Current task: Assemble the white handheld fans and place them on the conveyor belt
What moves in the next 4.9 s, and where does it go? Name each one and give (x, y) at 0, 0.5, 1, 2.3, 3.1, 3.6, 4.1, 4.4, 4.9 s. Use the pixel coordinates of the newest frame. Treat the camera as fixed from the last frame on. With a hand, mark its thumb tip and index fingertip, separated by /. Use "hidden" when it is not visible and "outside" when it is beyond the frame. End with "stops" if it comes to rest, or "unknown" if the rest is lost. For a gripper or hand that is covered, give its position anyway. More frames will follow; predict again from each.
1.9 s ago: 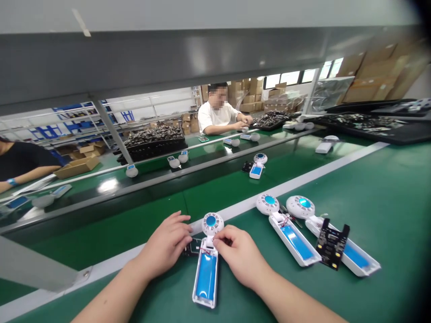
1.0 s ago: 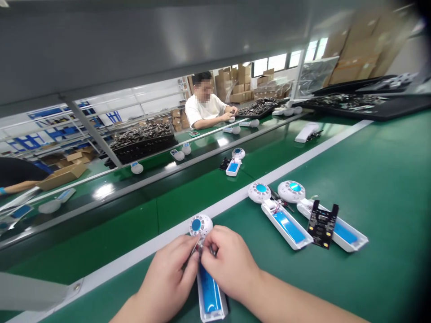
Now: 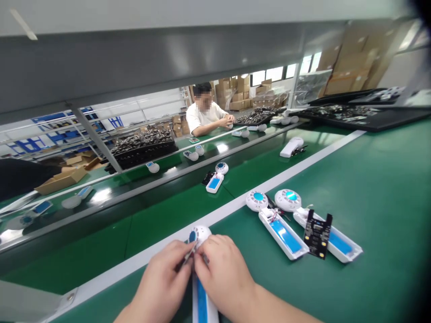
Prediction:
white handheld fan with blue battery: (201, 276) (165, 165) stops
white handheld fan with blue battery: (217, 179) (217, 179) (201, 243) (203, 270) (209, 276) (138, 191) stops
white handheld fan with blue battery: (292, 147) (292, 147) (292, 147) (292, 147) (292, 147) (292, 147) (238, 165) (222, 176) (192, 268)
left hand: (187, 255)/(197, 244) (194, 191)/(188, 184) (190, 264)/(198, 245) (196, 257)/(202, 249) (194, 259)/(198, 250) (196, 181)/(194, 176) (231, 175)/(227, 169) (216, 182)/(212, 181) (187, 250)/(191, 234)
right hand: (202, 252)/(200, 261) (208, 243)/(203, 237) (217, 238)/(202, 235) (207, 255)/(207, 262) (199, 253)/(198, 261) (197, 251)/(195, 244) (198, 260)/(199, 251) (216, 228)/(213, 227) (211, 239)/(203, 243)

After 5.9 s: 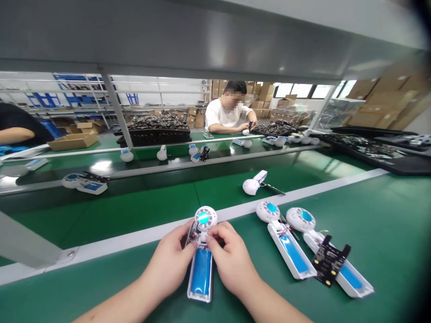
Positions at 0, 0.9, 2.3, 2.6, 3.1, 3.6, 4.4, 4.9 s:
white handheld fan with blue battery: (202, 254) (224, 263) (166, 189) stops
white handheld fan with blue battery: (254, 183) (254, 183) (254, 183) (225, 189) (233, 276) (221, 263) (210, 275) (228, 276)
left hand: (196, 241)/(204, 222) (203, 250)/(212, 242) (168, 181)/(153, 168) (206, 197)/(197, 185) (214, 215)/(210, 211) (195, 287)/(197, 235) (195, 250)/(207, 245) (196, 250)/(206, 244)
right hand: (211, 235)/(206, 241) (213, 249)/(212, 254) (215, 232)/(213, 227) (226, 231)/(221, 223) (230, 229)/(225, 238) (220, 243)/(227, 263) (205, 253)/(204, 265) (210, 254)/(209, 267)

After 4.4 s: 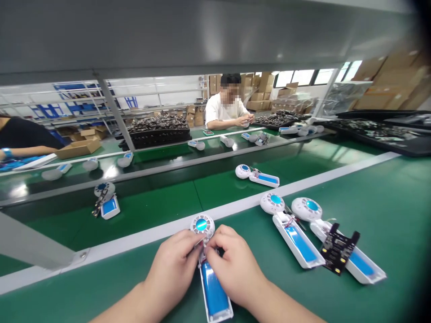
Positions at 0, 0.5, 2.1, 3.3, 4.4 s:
white handheld fan with blue battery: (209, 267) (221, 267) hidden (70, 188) (70, 188)
white handheld fan with blue battery: (257, 175) (257, 175) (257, 175) (229, 259) (221, 257)
right hand: (210, 247)/(210, 259) (215, 249)/(215, 260) (219, 228)/(215, 218) (214, 270)/(210, 263) (220, 241)/(215, 244)

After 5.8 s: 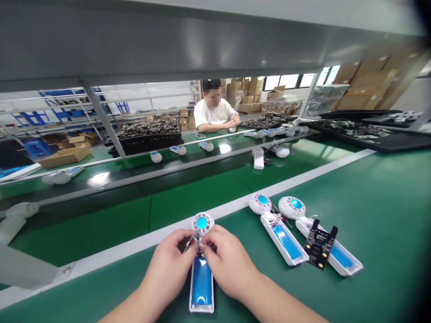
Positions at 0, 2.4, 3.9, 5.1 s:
white handheld fan with blue battery: (202, 263) (105, 198) stops
white handheld fan with blue battery: (258, 158) (258, 158) (204, 248) (214, 254)
right hand: (207, 245)/(203, 252) (216, 227)/(206, 218) (213, 233)/(208, 237) (211, 240)/(208, 247)

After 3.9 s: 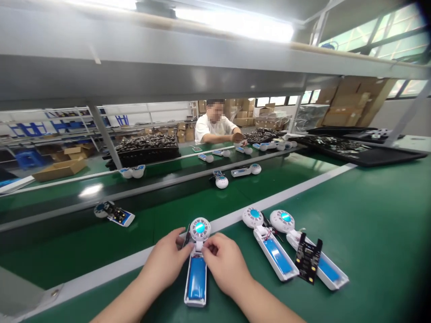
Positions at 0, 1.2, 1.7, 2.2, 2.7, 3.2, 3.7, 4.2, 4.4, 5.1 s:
white handheld fan with blue battery: (197, 262) (205, 266) (206, 267) (100, 227) stops
white handheld fan with blue battery: (246, 170) (246, 170) (246, 170) (246, 170) (219, 181) (214, 244) (201, 250) (207, 256) (209, 257) (214, 258)
left hand: (190, 244)/(185, 228) (194, 261)/(205, 251) (197, 261)/(208, 252) (163, 187)/(157, 180) (205, 190)/(202, 186) (201, 269)/(203, 246) (185, 236)/(190, 227) (196, 248)/(206, 242) (196, 249)/(207, 242) (198, 253)/(209, 245)
right hand: (207, 248)/(203, 253) (206, 256)/(203, 264) (204, 255)/(200, 263) (199, 251)/(195, 240) (212, 237)/(208, 231) (212, 239)/(204, 235) (206, 241)/(204, 247) (207, 250)/(206, 257) (208, 249)/(207, 258) (206, 249)/(203, 259)

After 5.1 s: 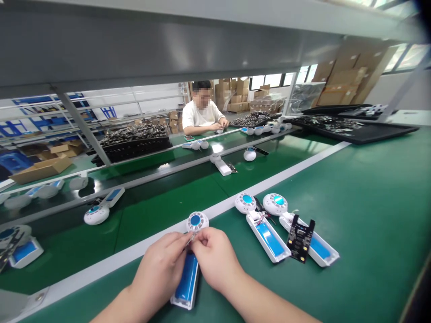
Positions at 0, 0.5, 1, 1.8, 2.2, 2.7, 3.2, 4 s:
white handheld fan with blue battery: (190, 259) (33, 233) stops
white handheld fan with blue battery: (220, 164) (220, 164) (208, 167) (173, 259) (171, 255) (171, 259) (176, 265) (183, 268)
left hand: (186, 246)/(198, 237) (195, 168)/(190, 164) (210, 170)/(206, 169) (186, 262)/(181, 230) (173, 249)/(180, 228) (182, 241)/(186, 236) (184, 243)/(188, 246) (184, 249)/(193, 236)
right hand: (196, 241)/(193, 251) (201, 227)/(197, 224) (206, 226)/(202, 224) (184, 248)/(182, 250) (195, 246)/(183, 245) (190, 238)/(186, 245) (191, 242)/(188, 251) (194, 247)/(192, 253)

